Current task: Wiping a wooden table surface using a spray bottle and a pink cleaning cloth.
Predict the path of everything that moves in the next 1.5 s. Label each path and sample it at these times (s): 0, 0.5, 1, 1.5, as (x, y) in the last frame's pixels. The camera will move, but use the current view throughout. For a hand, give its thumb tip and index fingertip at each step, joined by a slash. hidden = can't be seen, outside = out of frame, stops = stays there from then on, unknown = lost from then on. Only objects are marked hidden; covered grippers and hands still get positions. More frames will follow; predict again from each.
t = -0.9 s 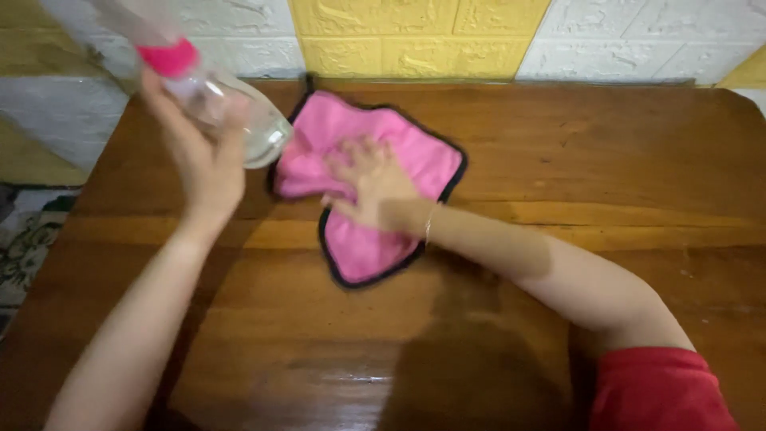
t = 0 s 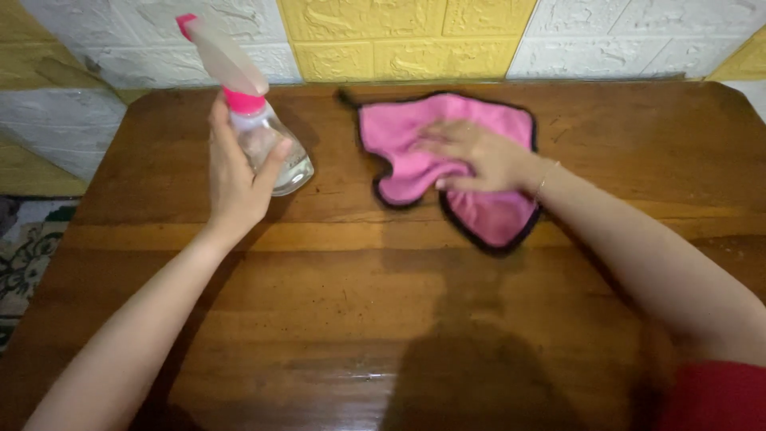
pink cleaning cloth with black trim: (455, 162) (492, 174) (493, 341) (590, 208)
left hand: (289, 144)/(225, 90) (294, 147)/(234, 95) (296, 151)/(233, 100) (358, 245)/(320, 180)
right hand: (437, 188)/(413, 152) (445, 189)/(458, 141) (517, 405)/(448, 349) (565, 228)/(544, 187)

